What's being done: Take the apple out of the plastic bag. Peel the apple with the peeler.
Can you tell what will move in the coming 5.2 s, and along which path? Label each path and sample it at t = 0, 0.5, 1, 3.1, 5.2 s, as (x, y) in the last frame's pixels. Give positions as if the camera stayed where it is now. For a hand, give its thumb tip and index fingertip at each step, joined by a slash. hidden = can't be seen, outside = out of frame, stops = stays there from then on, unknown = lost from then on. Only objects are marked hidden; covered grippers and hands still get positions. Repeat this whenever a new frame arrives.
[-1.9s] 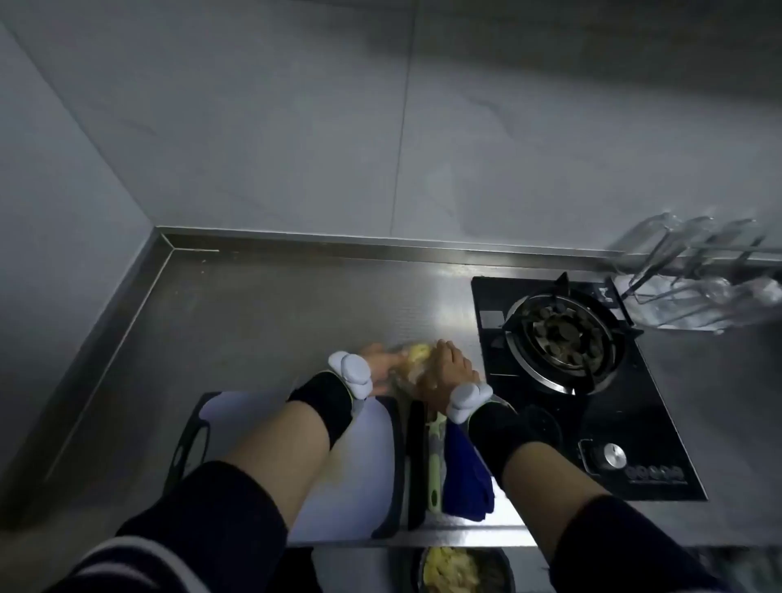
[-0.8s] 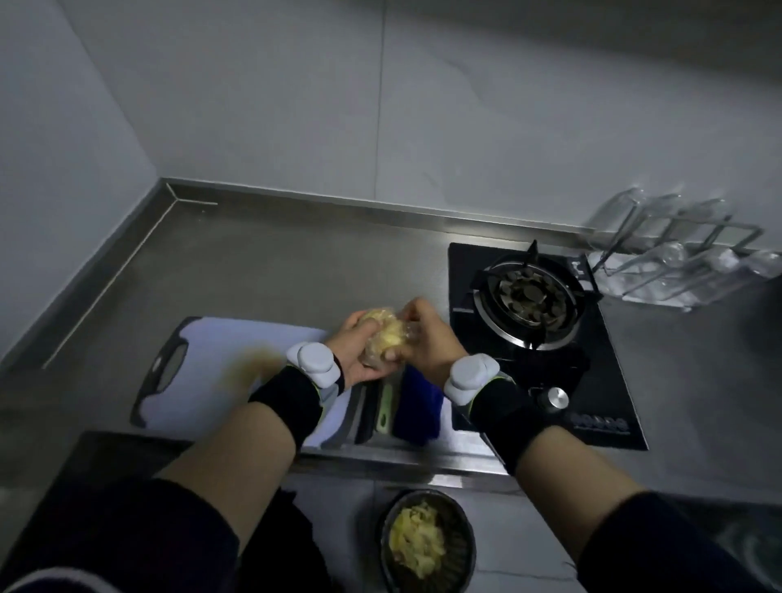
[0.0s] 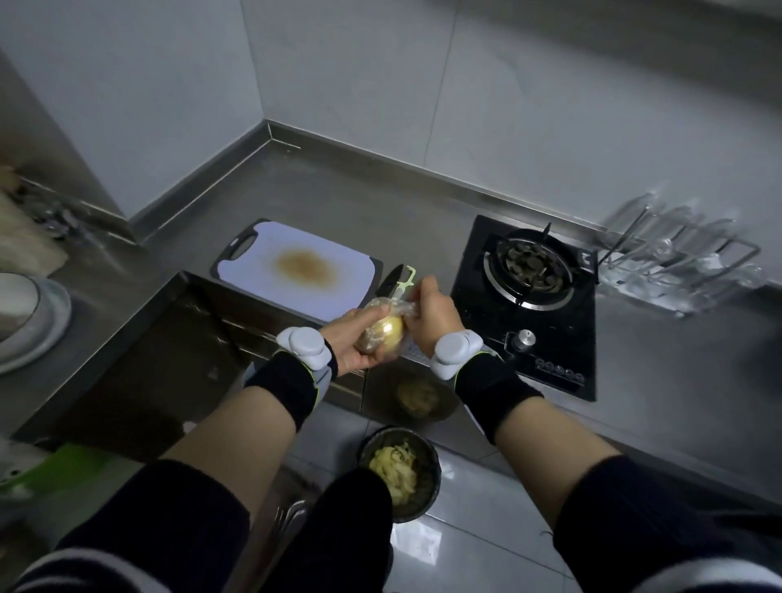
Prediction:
yellow-red apple: (384, 333) (396, 370) (373, 418) (432, 468) (352, 332)
clear plastic bag: (387, 324) (409, 349) (406, 372) (386, 461) (391, 481)
light green peeler: (402, 285) (402, 285) (402, 285) (402, 285) (411, 304)
left hand: (391, 308)/(392, 314) (407, 349)/(411, 351) (396, 403)/(395, 389) (405, 474)/(397, 478) (361, 345)/(352, 314)
right hand: (408, 313)/(415, 300) (430, 349)/(428, 347) (413, 387)/(406, 394) (418, 480)/(438, 463) (405, 300)/(414, 300)

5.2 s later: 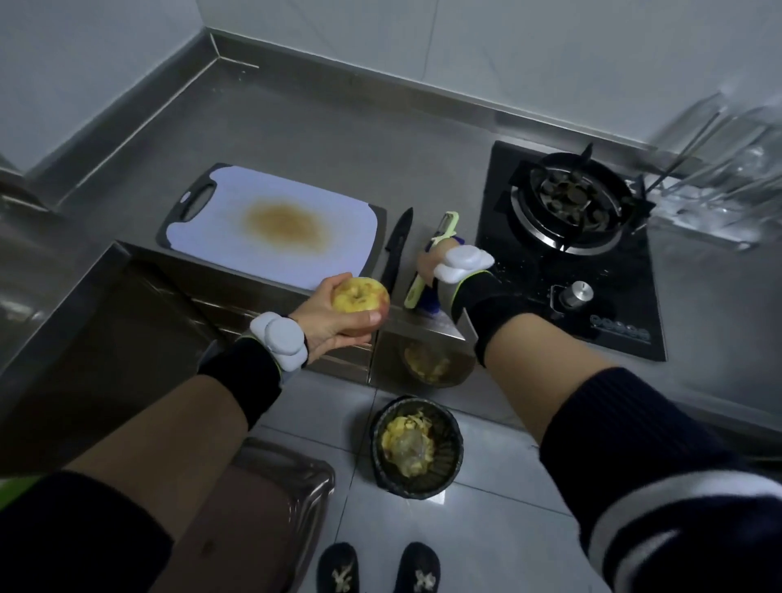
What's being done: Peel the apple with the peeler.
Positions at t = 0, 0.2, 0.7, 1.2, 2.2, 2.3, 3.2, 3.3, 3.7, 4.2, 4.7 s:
yellow-red apple: (360, 302) (384, 341) (408, 443) (404, 449) (406, 462) (407, 459) (406, 458) (407, 458) (403, 454) (408, 452) (405, 446)
light green peeler: (431, 258) (444, 293) (435, 412) (423, 427) (417, 443) (418, 439) (420, 434) (417, 435) (412, 438) (427, 445) (427, 432)
left hand: (377, 319)/(358, 278) (402, 359)/(382, 324) (424, 467)/(407, 427) (411, 469)/(406, 438) (414, 476)/(411, 452) (414, 475)/(408, 452) (417, 483)/(403, 445) (415, 481)/(403, 445) (418, 473)/(401, 440) (420, 474)/(401, 439) (415, 464)/(405, 436)
right hand: (424, 253)/(433, 252) (437, 299)/(447, 311) (433, 437)/(443, 432) (426, 449)/(427, 444) (423, 458)/(424, 454) (425, 456)/(426, 451) (422, 449)/(422, 460) (420, 451)/(422, 461) (418, 456)/(421, 456) (434, 469)/(431, 466) (432, 448)/(434, 452)

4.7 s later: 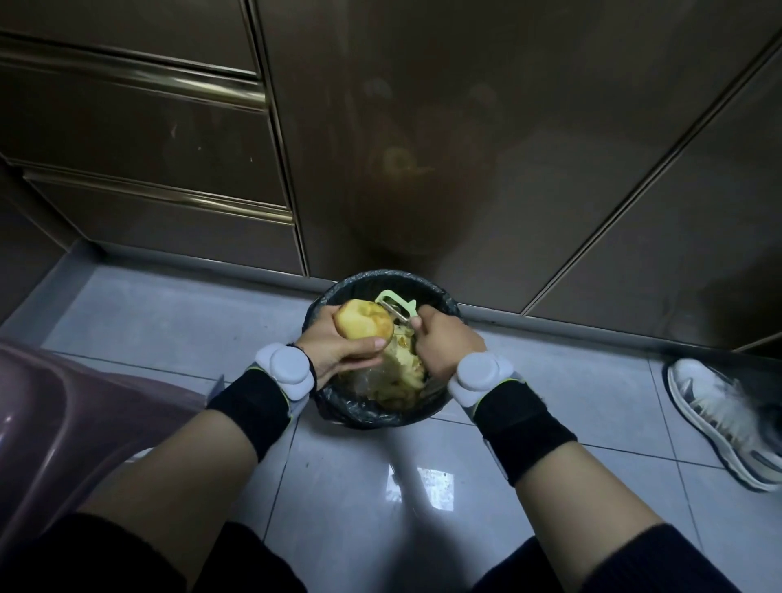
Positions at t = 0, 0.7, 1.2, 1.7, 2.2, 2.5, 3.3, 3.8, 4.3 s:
yellow-red apple: (364, 324) (372, 317) (367, 330) (370, 333) (368, 329) (368, 337) (362, 341) (359, 333) (383, 340)
light green peeler: (406, 311) (416, 334) (401, 310) (391, 312) (415, 320) (417, 314) (406, 325) (421, 315) (419, 314)
left hand: (384, 349)/(365, 314) (388, 343)/(372, 305) (378, 325)/(366, 308) (380, 330)/(365, 318) (380, 345)/(361, 312) (381, 358)/(356, 323) (373, 355)/(359, 338) (374, 344)/(352, 318) (390, 365)/(387, 322)
right hand: (415, 319)/(420, 330) (422, 353)/(422, 347) (407, 318)/(412, 333) (401, 322)/(406, 324) (425, 342)/(429, 340) (424, 322)/(431, 335) (412, 334)/(420, 346) (428, 323)/(431, 344) (424, 323)/(421, 343)

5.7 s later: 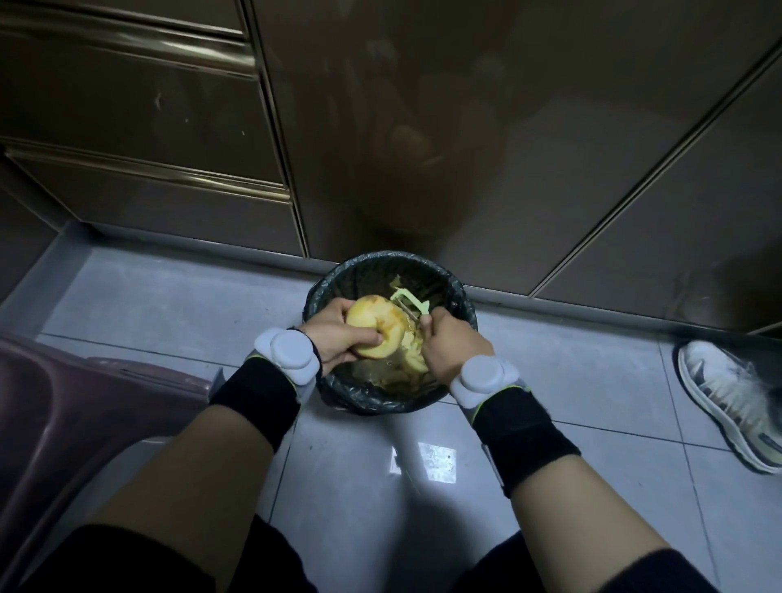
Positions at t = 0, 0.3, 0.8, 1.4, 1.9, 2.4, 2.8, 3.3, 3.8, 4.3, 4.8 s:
yellow-red apple: (376, 325) (373, 323) (381, 322) (377, 336) (378, 336) (377, 340) (368, 335) (373, 344) (376, 336) (380, 338) (373, 324)
light green peeler: (418, 306) (389, 299) (422, 310) (394, 308) (416, 313) (397, 309) (416, 314) (387, 315) (415, 308) (417, 324) (418, 301)
left hand: (381, 339)/(368, 310) (384, 330)/(375, 315) (384, 345)/(376, 303) (379, 357)/(367, 317) (376, 364)/(373, 316) (376, 364)/(363, 329) (368, 363)/(360, 321) (376, 361)/(361, 328) (377, 360)/(366, 319) (376, 366)/(369, 326) (380, 346)/(375, 305)
right hand: (425, 315)/(432, 327) (400, 307)/(410, 319) (428, 318)/(436, 331) (410, 315)/(411, 318) (429, 326)/(429, 332) (414, 321)/(413, 325) (432, 327)/(432, 333) (405, 321)/(405, 324) (430, 321)/(433, 330) (424, 342)/(426, 344) (428, 311)/(433, 325)

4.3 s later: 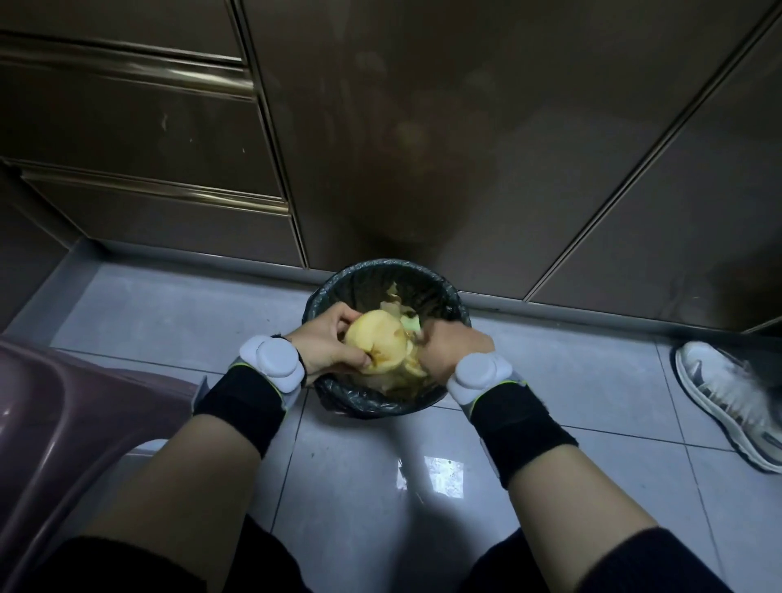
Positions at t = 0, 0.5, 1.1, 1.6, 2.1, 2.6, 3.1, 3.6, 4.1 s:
light green peeler: (413, 326) (413, 304) (395, 313) (402, 308) (412, 329) (408, 306) (408, 322) (393, 309) (417, 324)
left hand: (373, 367)/(366, 329) (376, 348)/(371, 309) (376, 375)/(371, 326) (372, 368)/(368, 322) (376, 376)/(377, 325) (374, 357)/(366, 314) (379, 355)/(369, 333) (373, 360)/(364, 316) (375, 368)/(375, 316)
right hand: (420, 343)/(422, 346) (423, 313)/(428, 328) (414, 328)/(412, 330) (416, 316)/(419, 322) (420, 348)/(423, 349) (419, 316)/(426, 331) (419, 348)/(419, 347) (407, 314)/(410, 319) (429, 346)/(428, 349)

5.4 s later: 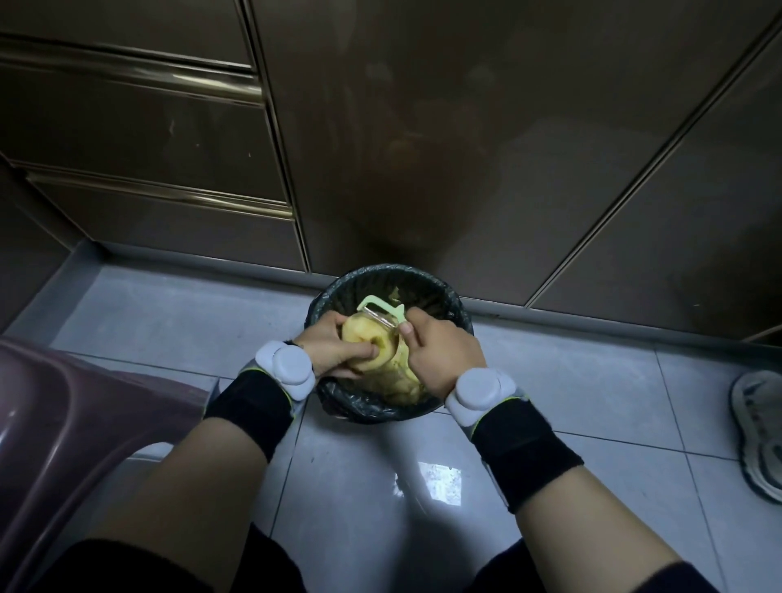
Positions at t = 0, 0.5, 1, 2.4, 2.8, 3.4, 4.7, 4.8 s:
light green peeler: (390, 313) (417, 331) (384, 323) (400, 306) (381, 324) (412, 312) (401, 305) (399, 309)
left hand: (376, 354)/(358, 329) (381, 362)/(369, 321) (378, 370)/(367, 324) (396, 347)/(370, 305) (396, 353)/(376, 320) (396, 349)/(382, 311) (397, 351)/(380, 314) (397, 347)/(372, 314)
right hand: (401, 322)/(408, 328) (430, 351)/(427, 349) (400, 329)/(402, 334) (412, 318)/(413, 328) (398, 328)/(396, 326) (420, 323)/(425, 335) (410, 318)/(414, 334) (411, 321)/(416, 335)

